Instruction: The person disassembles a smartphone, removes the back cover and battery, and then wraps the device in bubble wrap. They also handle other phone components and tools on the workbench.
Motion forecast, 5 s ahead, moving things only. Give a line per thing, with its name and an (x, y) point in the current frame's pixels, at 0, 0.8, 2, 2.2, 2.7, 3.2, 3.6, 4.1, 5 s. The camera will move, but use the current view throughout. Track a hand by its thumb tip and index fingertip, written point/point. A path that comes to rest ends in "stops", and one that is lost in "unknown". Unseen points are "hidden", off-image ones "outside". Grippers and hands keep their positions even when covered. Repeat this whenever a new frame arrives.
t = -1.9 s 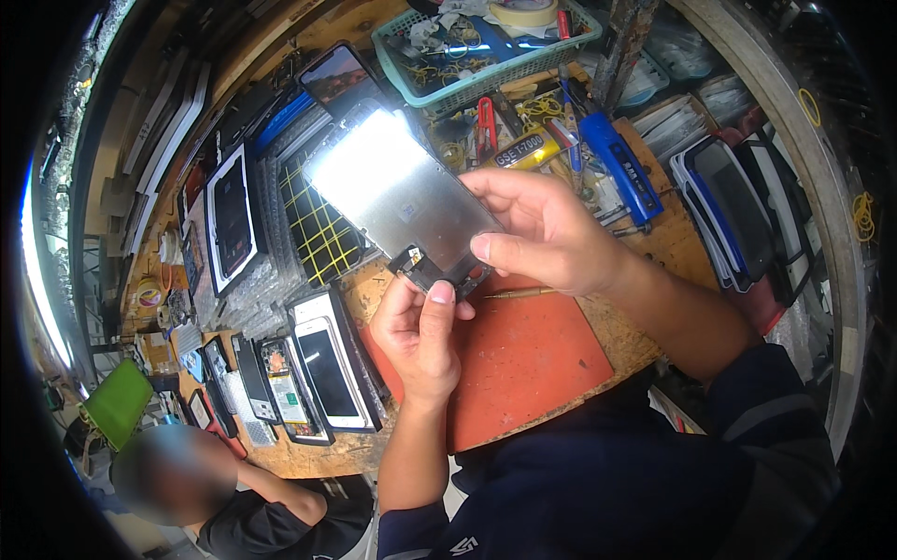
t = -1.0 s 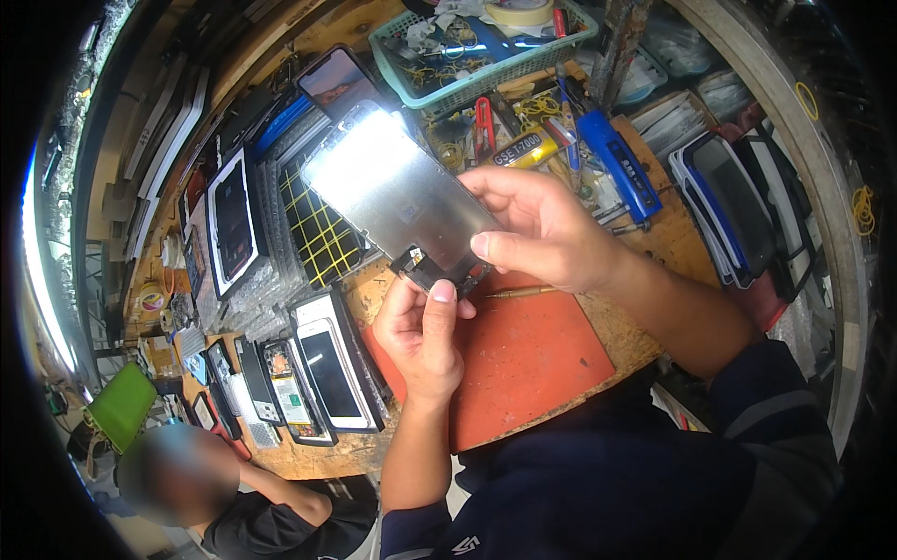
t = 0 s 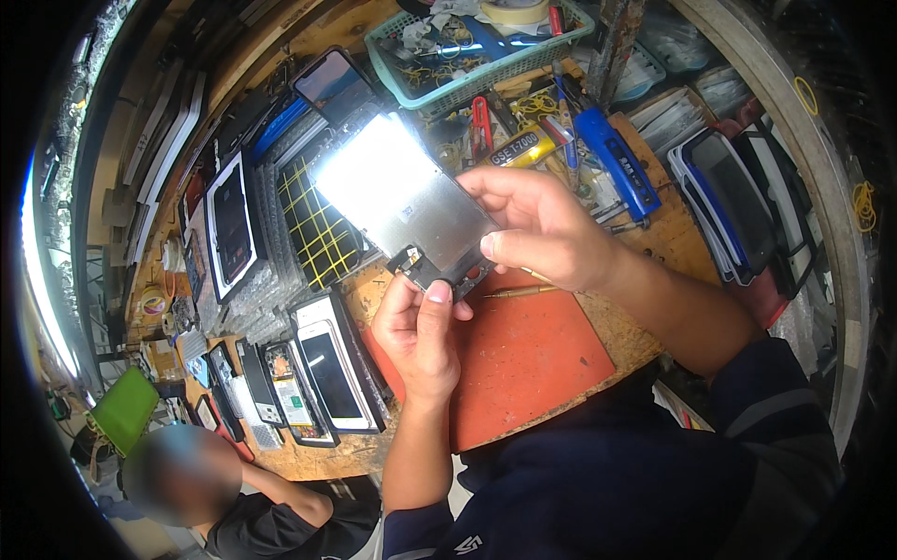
phone screen assembly with silver backplate: (401, 203) (434, 207) (430, 223) (425, 241) (389, 212) (396, 200) (427, 252) (470, 355) (470, 355)
left hand: (435, 281)/(445, 266) (402, 278)/(444, 263) (364, 272)/(409, 249) (385, 255)/(399, 248) (377, 263)/(394, 233) (415, 261)/(415, 232) (308, 295)/(295, 269) (298, 275)/(273, 251) (74, 328)/(121, 230)
right hand: (488, 245)/(439, 206) (458, 249)/(439, 188) (449, 265)/(439, 206) (455, 250)/(433, 224) (458, 249)/(435, 226) (461, 237)/(442, 226) (483, 284)/(449, 273) (489, 282)/(511, 286) (472, 189)/(488, 190)

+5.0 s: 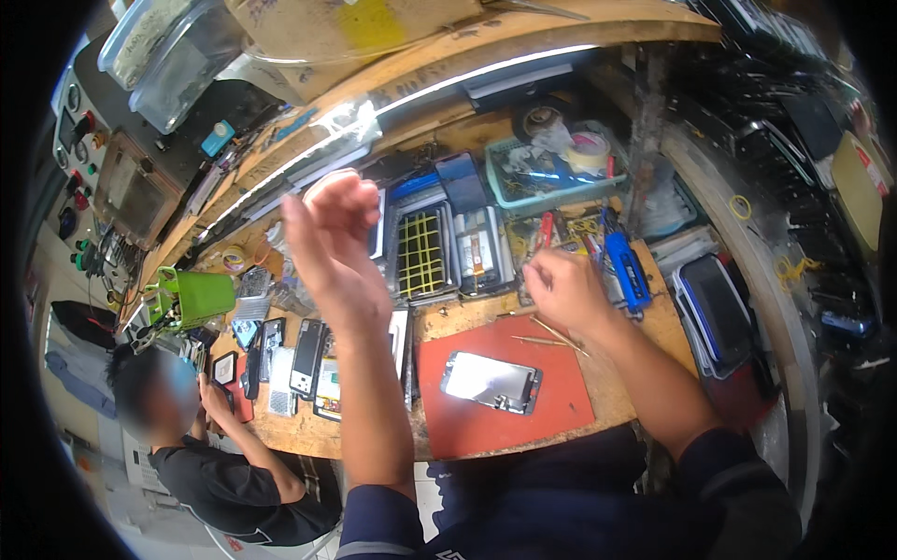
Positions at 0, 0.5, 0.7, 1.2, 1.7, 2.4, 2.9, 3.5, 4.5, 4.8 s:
red-handled cutters: (544, 231) (544, 231) (544, 231) hidden hidden (448, 121) (440, 124) (495, 269) (556, 327) (563, 364)
left hand: (292, 200)/(347, 184) (349, 128)/(359, 126) (355, 126)/(366, 129) (377, 129)/(389, 142) (395, 152)/(406, 140) (391, 126)/(402, 123) (415, 160)/(425, 159) (438, 280)/(465, 311) (435, 411)/(439, 404) (519, 453)/(516, 437)
right hand: (527, 266)/(537, 270) (573, 244)/(572, 241) (563, 256)/(553, 245) (554, 240)/(546, 234) (559, 226)/(551, 215) (434, 122)/(458, 142) (415, 114)/(443, 141) (472, 311)/(480, 303) (531, 342)/(533, 348) (534, 383)/(538, 387)

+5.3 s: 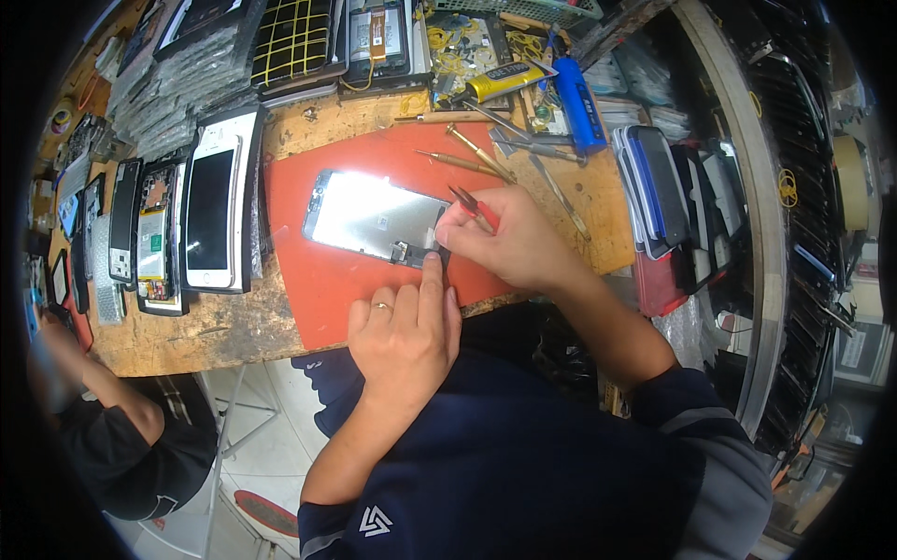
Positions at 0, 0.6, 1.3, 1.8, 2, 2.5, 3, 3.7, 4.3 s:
phone screen assembly with silver backplate: (378, 220) (378, 220) (381, 222) (376, 224) (378, 228) (359, 245) (365, 189) (405, 219) (405, 219)
red-handled cutters: (476, 209) (464, 227) (473, 176) (520, 143) stops
clear bubble wrap pouch: hidden hidden hidden hidden hidden hidden (677, 311) (650, 332) (643, 295)
left hand: (440, 290)/(432, 254) (437, 290)/(429, 253) (422, 317)/(419, 302) (363, 317)/(358, 303) (340, 310)/(335, 295) (328, 313)/(323, 288) (359, 209)/(356, 198) (465, 287)/(450, 292) (426, 288)/(428, 278)
right hand: (441, 232)/(445, 241) (440, 242)/(448, 238) (451, 188)/(468, 164) (439, 277)/(437, 193) (434, 280)/(435, 191) (433, 257)/(414, 235) (679, 311)/(705, 302) (661, 350)/(673, 338) (659, 326)/(665, 310)

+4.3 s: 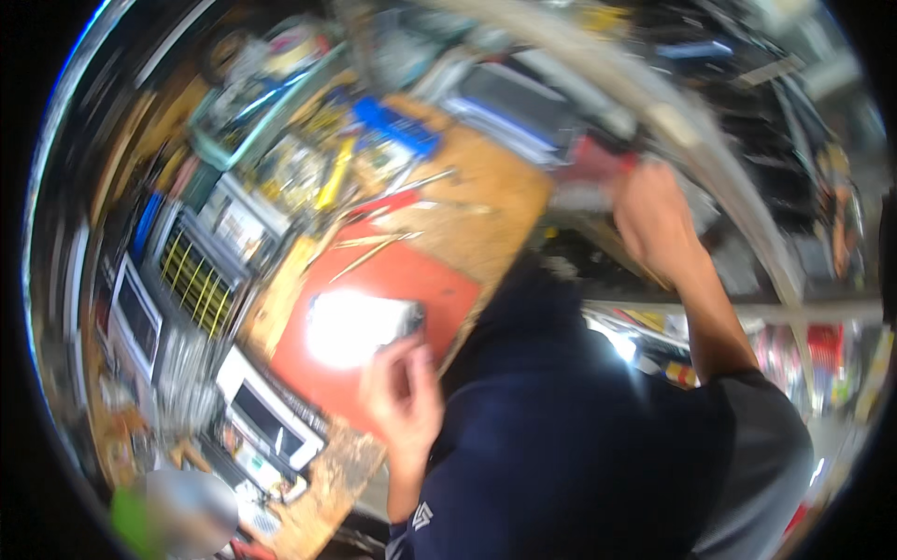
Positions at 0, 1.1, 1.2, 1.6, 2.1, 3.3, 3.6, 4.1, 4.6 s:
phone screen assembly with silver backplate: (364, 329) (355, 341) (351, 333) (335, 336) (352, 380) (331, 368) (327, 378) (327, 392) (321, 394)
clear bubble wrap pouch: (586, 199) (239, 418) (238, 414) (256, 394) (280, 417) (278, 398) (287, 406) (287, 428) (286, 420)
left hand: (417, 354)/(413, 347) (239, 446)/(238, 427) (237, 441)/(236, 421) (242, 424)/(237, 395) (272, 471)/(228, 374) (255, 471)/(238, 348) (291, 462)/(269, 351) (291, 479)/(207, 417) (292, 469)/(229, 391)
right hand: (620, 209)/(614, 194) (384, 363)/(359, 314) (377, 357)/(354, 311) (374, 363)/(343, 318) (398, 394)/(353, 361) (377, 388)/(334, 322) (377, 393)/(318, 309) (385, 402)/(307, 315) (381, 386)/(308, 313)

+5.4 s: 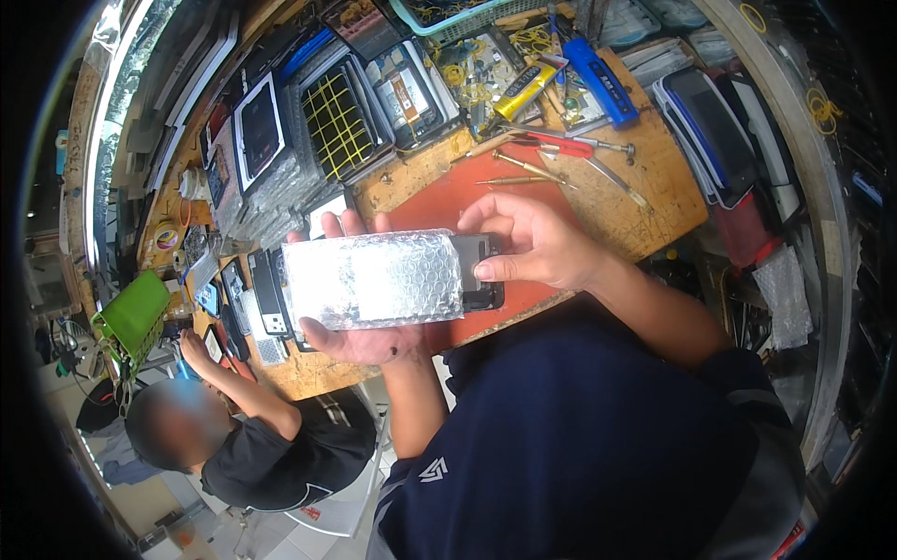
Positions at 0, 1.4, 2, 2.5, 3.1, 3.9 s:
phone screen assembly with silver backplate: (412, 276) (464, 206) (347, 34) (284, 83) hidden hidden
clear bubble wrap pouch: (374, 280) (464, 206) (347, 34) (281, 85) (272, 30) hidden
left hand: (300, 325)/(298, 230) (425, 240)/(425, 221) (460, 319)/(459, 310) (469, 320)/(466, 309) (467, 315)/(463, 304) (467, 322)/(464, 309)
right hand: (478, 276)/(460, 229) (547, 153)/(507, 166) outside (331, 34)/(334, 44) (270, 35)/(270, 34) (522, 87)/(516, 85)

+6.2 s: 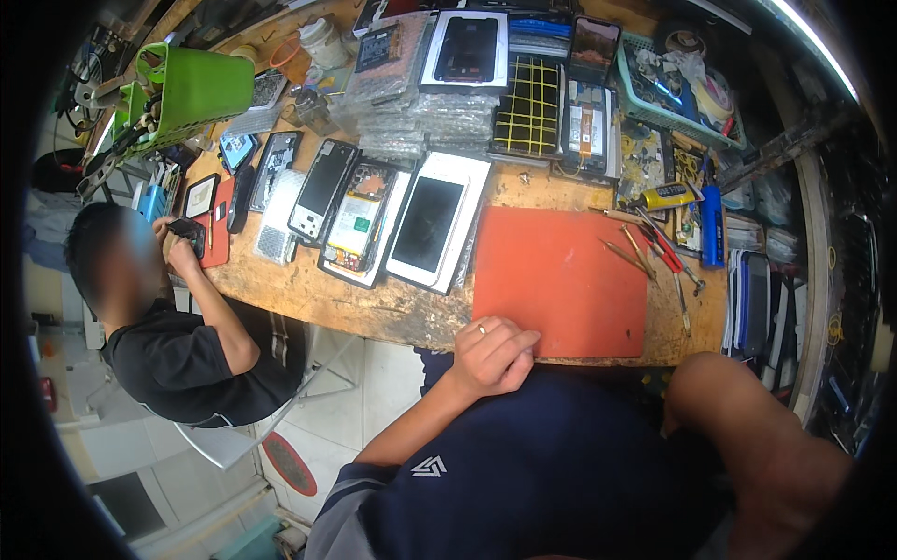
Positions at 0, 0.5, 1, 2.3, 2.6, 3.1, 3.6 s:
small bubble-wrapped phone part: (283, 217) (283, 217) (283, 217) (223, 173) (265, 165) stops
small grey phone chassis: hidden hidden hidden (292, 220) (292, 220) (292, 220) (277, 205)
left hand: (521, 343)/(532, 333) (523, 342)/(533, 331) (522, 342)/(532, 331) (238, 194)/(211, 191) (271, 187)/(244, 180) (269, 228)/(257, 218) (280, 239)/(249, 216)

